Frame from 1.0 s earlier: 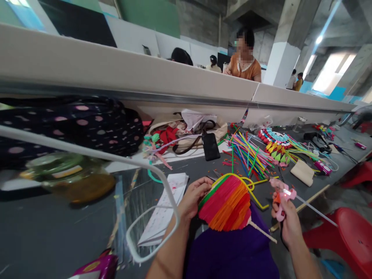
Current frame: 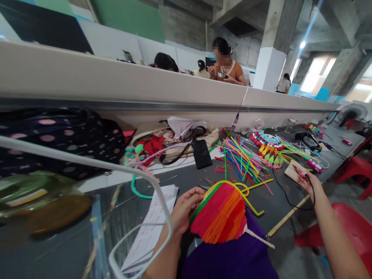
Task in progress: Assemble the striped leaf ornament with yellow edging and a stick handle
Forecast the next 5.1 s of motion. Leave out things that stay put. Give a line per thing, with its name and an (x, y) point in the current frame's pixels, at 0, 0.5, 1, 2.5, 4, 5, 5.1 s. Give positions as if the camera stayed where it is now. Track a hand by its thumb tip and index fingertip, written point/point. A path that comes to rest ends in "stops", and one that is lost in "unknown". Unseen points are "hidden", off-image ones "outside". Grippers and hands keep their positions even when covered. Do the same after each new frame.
yellow pipe cleaner: (241, 188) (241, 187) (241, 187) (239, 188) (209, 193) (206, 195) (206, 195)
right hand: (304, 170)/(301, 171) (295, 178)/(298, 176) (301, 182)/(304, 176) (306, 174)/(309, 174) (214, 184)/(208, 192) (218, 185)/(208, 195) (218, 185)/(208, 195)

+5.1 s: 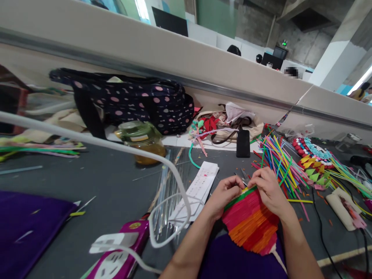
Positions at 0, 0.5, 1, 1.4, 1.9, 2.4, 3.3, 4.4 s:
yellow pipe cleaner: (246, 189) (250, 187) (263, 183) (272, 190) (273, 190) (267, 185) (264, 185) (256, 186)
left hand: (242, 193)/(243, 191) (242, 193)/(243, 191) (242, 193)/(244, 190) (241, 193)/(250, 186) (242, 193)/(251, 186) (242, 192)/(251, 187) (244, 194)/(254, 189) (244, 196)/(255, 190)
right hand: (258, 184)/(248, 189) (260, 182)/(252, 187) (268, 181)/(266, 183) (278, 180)/(277, 186) (278, 188)/(278, 192) (270, 187)/(266, 187) (268, 182)/(263, 183) (260, 184)/(256, 186)

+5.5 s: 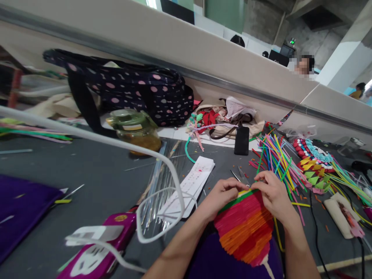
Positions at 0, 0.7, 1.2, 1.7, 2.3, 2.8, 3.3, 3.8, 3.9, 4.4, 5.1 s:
striped leaf ornament with stick handle: (246, 226) (246, 226) (246, 227) (246, 226) (246, 225) (247, 223) (247, 219) stops
yellow pipe cleaner: (248, 191) (249, 190) (249, 190) (249, 190) (260, 188) (268, 191) (271, 195) (270, 195) (271, 195) (271, 195) (268, 193)
left hand: (236, 196)/(250, 193) (238, 193)/(244, 191) (238, 196)/(244, 192) (238, 196)/(244, 193) (237, 196)/(243, 194) (238, 196)/(243, 192) (238, 193)/(242, 187) (236, 192)/(240, 185) (236, 191)/(240, 184) (235, 192)/(239, 184) (237, 191)/(239, 189)
right hand: (265, 189)/(250, 190) (265, 189)/(250, 190) (264, 189)/(250, 190) (264, 188)/(251, 190) (263, 187)/(259, 189) (271, 180)/(266, 181) (277, 207)/(272, 208) (273, 214)/(270, 216) (272, 214)/(270, 216) (268, 219)/(271, 217) (270, 217)/(270, 215)

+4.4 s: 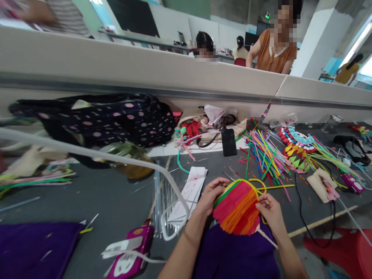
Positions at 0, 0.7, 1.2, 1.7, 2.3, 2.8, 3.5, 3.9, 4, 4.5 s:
left hand: (225, 190)/(228, 183) (226, 190)/(228, 188) (225, 191)/(227, 186) (222, 192)/(229, 191) (222, 197)/(228, 191) (221, 196)/(228, 190) (219, 198)/(228, 189) (219, 199)/(229, 188) (219, 199)/(229, 187) (221, 194)/(228, 187)

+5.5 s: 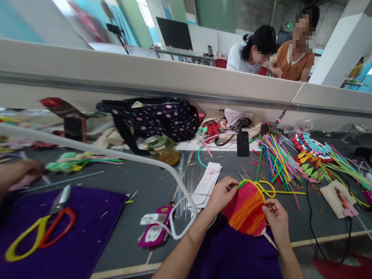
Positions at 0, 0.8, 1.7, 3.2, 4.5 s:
striped leaf ornament with stick handle: (245, 208) (246, 208) (246, 208) (246, 209) (250, 200)
left hand: (235, 188)/(240, 188) (245, 180)/(247, 183) (250, 180)/(248, 186) (256, 185)/(256, 187) (243, 167)/(243, 167)

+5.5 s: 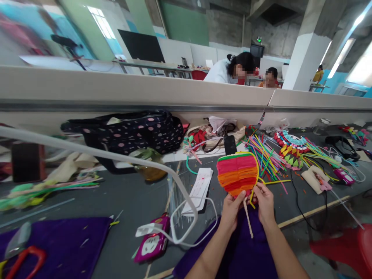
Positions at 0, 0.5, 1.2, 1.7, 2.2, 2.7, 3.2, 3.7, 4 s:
striped leaf ornament with stick handle: (238, 174) (239, 180) (245, 176) (248, 165) stops
yellow pipe cleaner: (257, 166) (260, 173) (267, 171) (269, 162) (265, 161) stops
left hand: (247, 192)/(246, 189) (248, 198)/(250, 195) (253, 198)/(258, 196) (257, 191)/(255, 185) (251, 188)/(250, 189) (251, 187)/(249, 190) stops
right hand: (254, 187)/(253, 184) (255, 193)/(257, 194) (260, 192)/(263, 193) (258, 180)/(261, 183) (257, 177)/(259, 180) (258, 177)/(259, 179) (257, 179)/(257, 180) (254, 182)/(254, 183) (254, 182)/(254, 183)

